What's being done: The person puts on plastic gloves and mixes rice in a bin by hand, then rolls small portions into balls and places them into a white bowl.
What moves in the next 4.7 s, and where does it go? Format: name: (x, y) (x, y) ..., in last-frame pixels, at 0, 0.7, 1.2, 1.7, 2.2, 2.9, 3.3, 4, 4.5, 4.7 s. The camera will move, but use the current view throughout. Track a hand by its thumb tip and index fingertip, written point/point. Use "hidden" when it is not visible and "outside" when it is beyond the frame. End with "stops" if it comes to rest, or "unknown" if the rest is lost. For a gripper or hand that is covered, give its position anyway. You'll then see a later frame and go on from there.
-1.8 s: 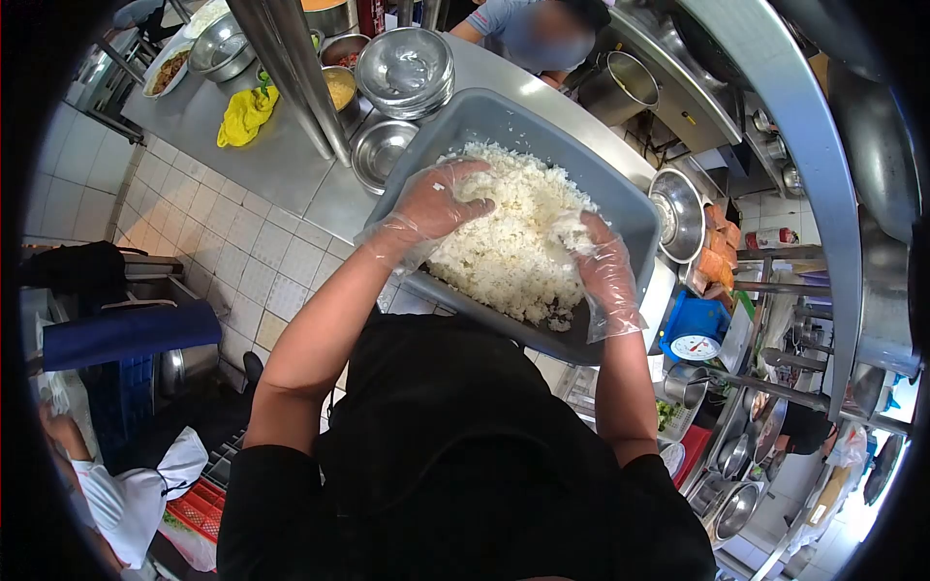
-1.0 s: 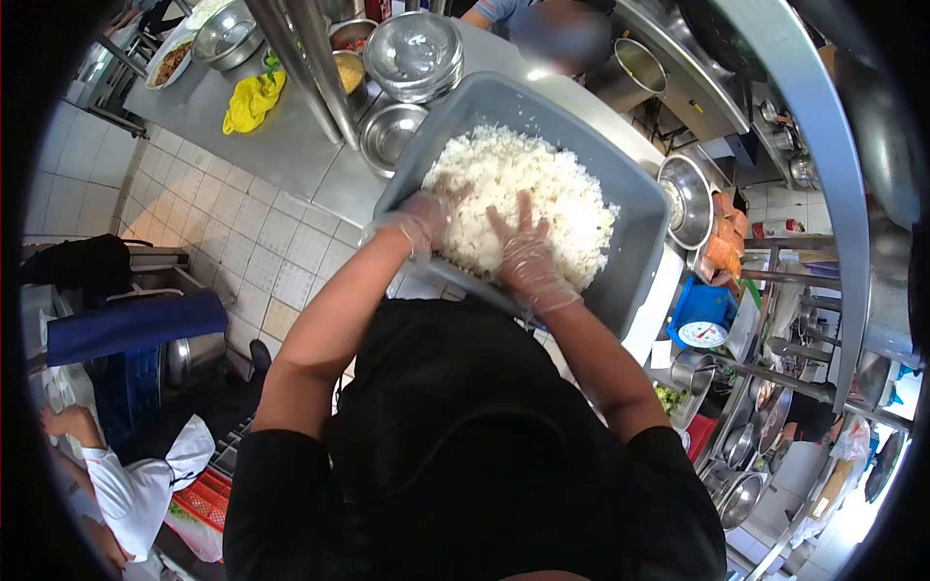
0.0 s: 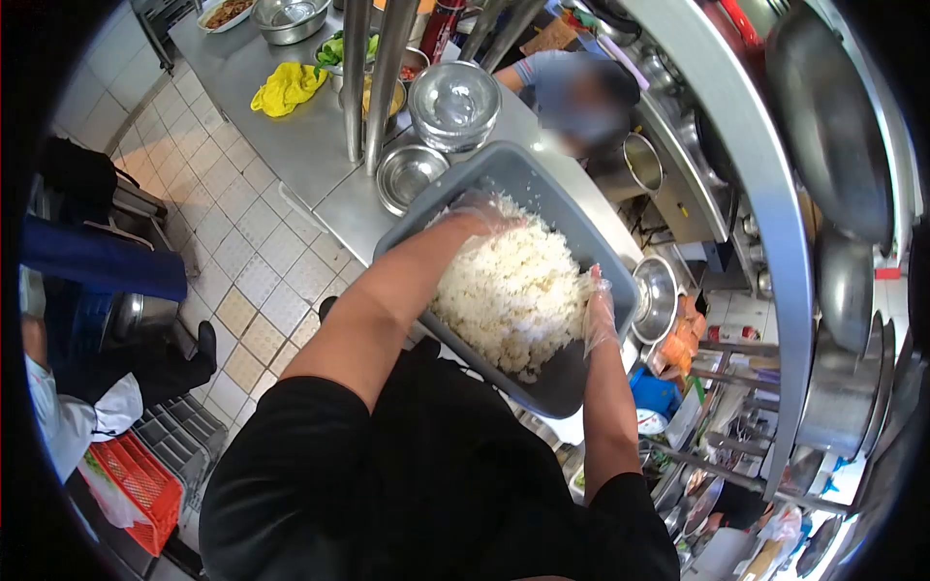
pile of cooked white rice: (511, 290) (508, 293) (499, 280) (513, 300) (494, 295) (489, 291) (503, 295) (506, 311) (494, 288) (496, 291)
left hand: (526, 225)/(493, 187) (535, 270)/(526, 225) (484, 319)/(509, 276) (476, 266)/(510, 254) (488, 265)/(450, 210) (483, 230)/(448, 210) (503, 263)/(475, 223) (543, 242)/(512, 220) (507, 312)/(499, 251) (516, 319)/(507, 255)
right hand: (601, 266)/(584, 274) (557, 246)/(556, 254) (524, 350)/(539, 310) (582, 299)/(584, 313) (514, 227)/(531, 214) (507, 352)/(523, 290) (539, 322)/(565, 295) (591, 265)/(580, 259) (539, 282)/(562, 275) (528, 279)/(551, 270)

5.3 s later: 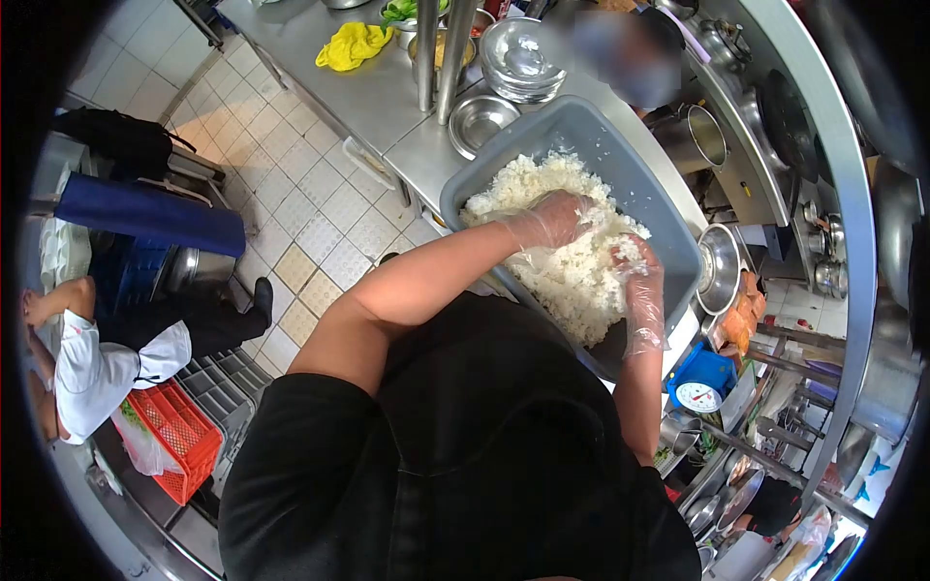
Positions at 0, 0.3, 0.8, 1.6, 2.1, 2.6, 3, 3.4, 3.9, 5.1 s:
pile of cooked white rice: (564, 247) (566, 248) (563, 248) (563, 250) (564, 250) (571, 237) stops
left hand: (593, 227)/(591, 206) (594, 215)/(581, 204) (569, 220)/(582, 199) (580, 225)/(576, 218) (560, 216)/(583, 196) (542, 202)/(540, 162) (530, 212)/(510, 176) (557, 266)/(542, 226) (575, 290)/(580, 227) (529, 272)/(522, 242)
right hand: (619, 257)/(625, 235) (656, 238)/(639, 247) (626, 261)/(635, 229) (626, 248)/(634, 236) (629, 253)/(636, 240) (548, 234)/(568, 211) (585, 297)/(602, 259) (593, 294)/(617, 282) (578, 269)/(619, 250) (622, 267)/(639, 235)

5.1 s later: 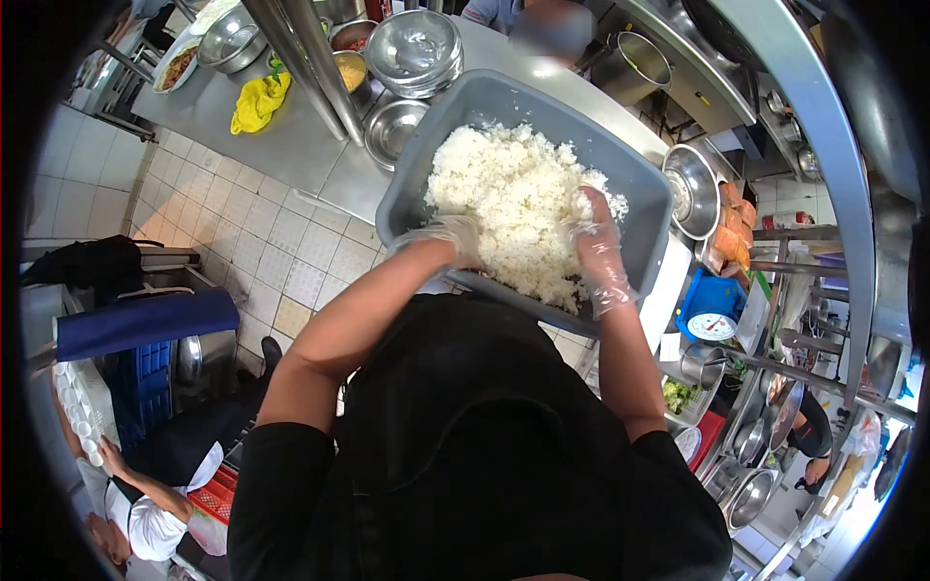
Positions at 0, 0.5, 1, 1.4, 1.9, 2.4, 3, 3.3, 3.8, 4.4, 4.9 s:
left hand: (488, 261)/(474, 233) (472, 209)/(480, 189) (514, 194)/(463, 169) (541, 225)/(531, 209) (501, 195)/(485, 164) (534, 252)/(526, 247) (516, 223)/(507, 188) (501, 182)/(482, 149) (457, 228)/(478, 181) (462, 224)/(448, 188) (482, 244)/(477, 239)
right hand: (580, 226)/(587, 188) (597, 216)/(600, 200) (579, 209)/(576, 206) (549, 204)/(555, 210) (611, 206)/(604, 214) (561, 217)/(531, 231) (573, 205)/(591, 190) (579, 187)/(597, 160) (539, 239)/(537, 205) (577, 255)/(581, 242) (534, 254)/(547, 237)

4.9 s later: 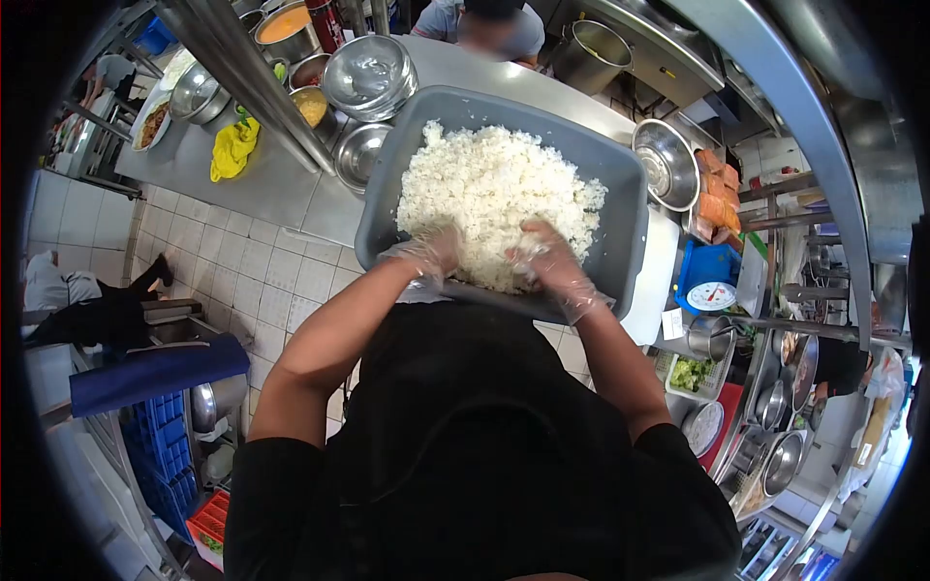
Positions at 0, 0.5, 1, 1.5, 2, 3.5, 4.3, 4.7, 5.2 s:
left hand: (463, 251)/(458, 248) (455, 172)/(455, 153) (500, 166)/(460, 144) (501, 193)/(496, 160) (476, 141)/(450, 122) (452, 210)/(457, 181) (422, 216)/(422, 173) (421, 230)/(412, 205) (425, 223)/(420, 218)
right hand: (511, 253)/(523, 234) (590, 171)/(592, 202) (533, 177)/(557, 165) (532, 179)/(539, 167) (581, 163)/(581, 182) (552, 191)/(553, 166) (510, 260)/(503, 220) (566, 210)/(575, 185) (539, 174)/(559, 183)

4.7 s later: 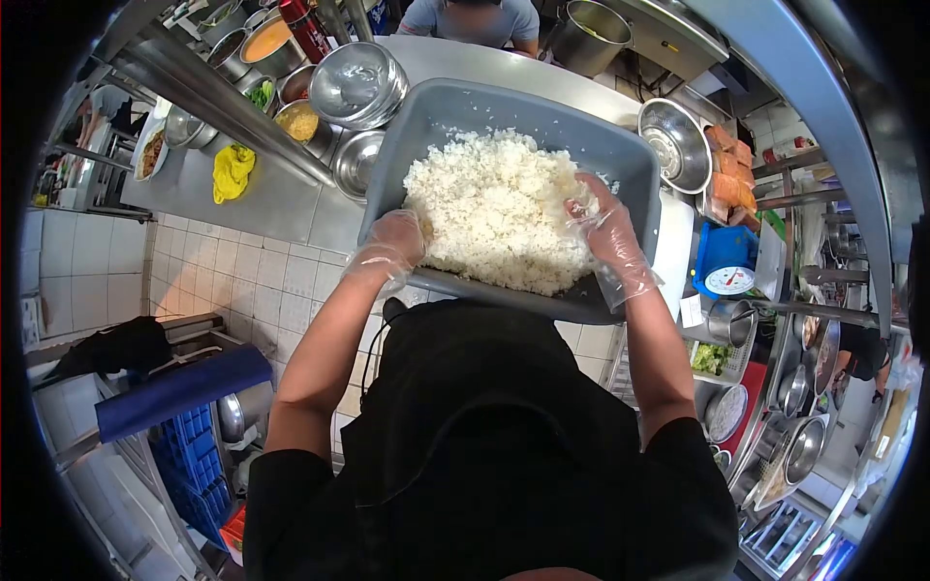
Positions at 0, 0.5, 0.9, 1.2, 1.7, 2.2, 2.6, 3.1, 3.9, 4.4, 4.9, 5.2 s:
pile of cooked white rice: (500, 212) (488, 211) (488, 219) (487, 208) (484, 213) (492, 218) (500, 222) (481, 220) stops
left hand: (425, 235)/(415, 210) (428, 229)/(423, 224) (426, 227)/(426, 217) (429, 218)/(422, 219) (425, 218)/(440, 182) (470, 190)/(468, 170) (481, 177)/(473, 157) (543, 229)/(515, 201) (530, 206)/(522, 207) (568, 258)/(550, 237) (561, 225)/(561, 216) (549, 233)/(542, 229)
right hand: (571, 206)/(578, 178) (538, 171)/(561, 177) (474, 148)/(488, 140) (486, 224)/(481, 205) (534, 207)/(554, 180) (559, 184)/(567, 184) (531, 180)/(555, 149) (516, 188)/(540, 153) (548, 208)/(561, 207) (562, 160)/(540, 182) (573, 189)/(554, 191) (547, 220)/(535, 208)

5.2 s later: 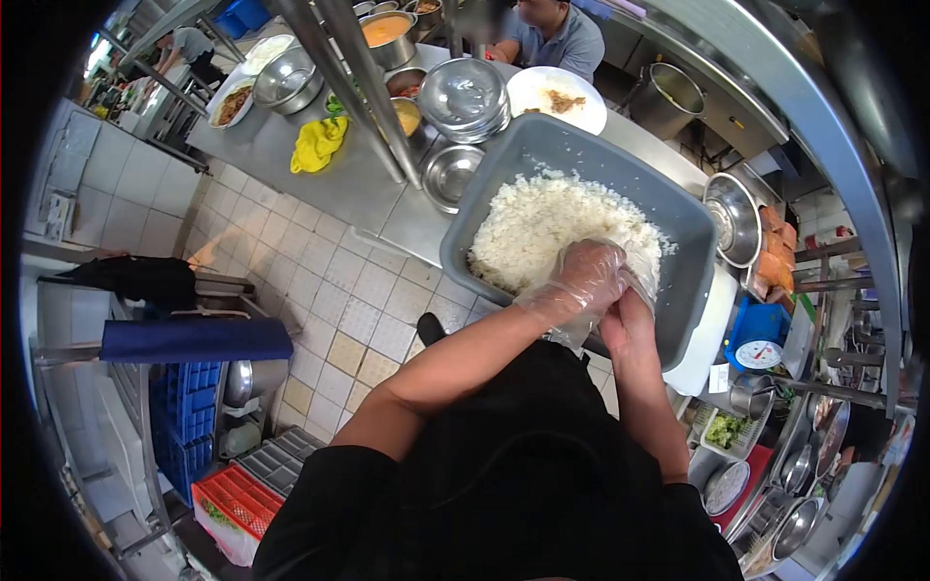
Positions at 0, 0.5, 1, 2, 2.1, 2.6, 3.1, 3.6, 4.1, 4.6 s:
left hand: (624, 276)/(618, 272) (631, 291)/(628, 260) (632, 241)/(615, 231) (527, 203)/(529, 198) (525, 197)/(524, 196) (548, 208)/(545, 188) (595, 192)/(560, 164) (607, 218)/(594, 211) (615, 284)/(604, 231) (630, 275)/(620, 256)
right hand: (623, 264)/(613, 252) (639, 238)/(615, 234) (637, 239)/(609, 224) (679, 267)/(687, 290) (691, 258)/(685, 288) (634, 235)/(650, 228) (585, 270)/(587, 253) (593, 251)/(602, 237) (636, 229)/(638, 222) (598, 268)/(614, 246)

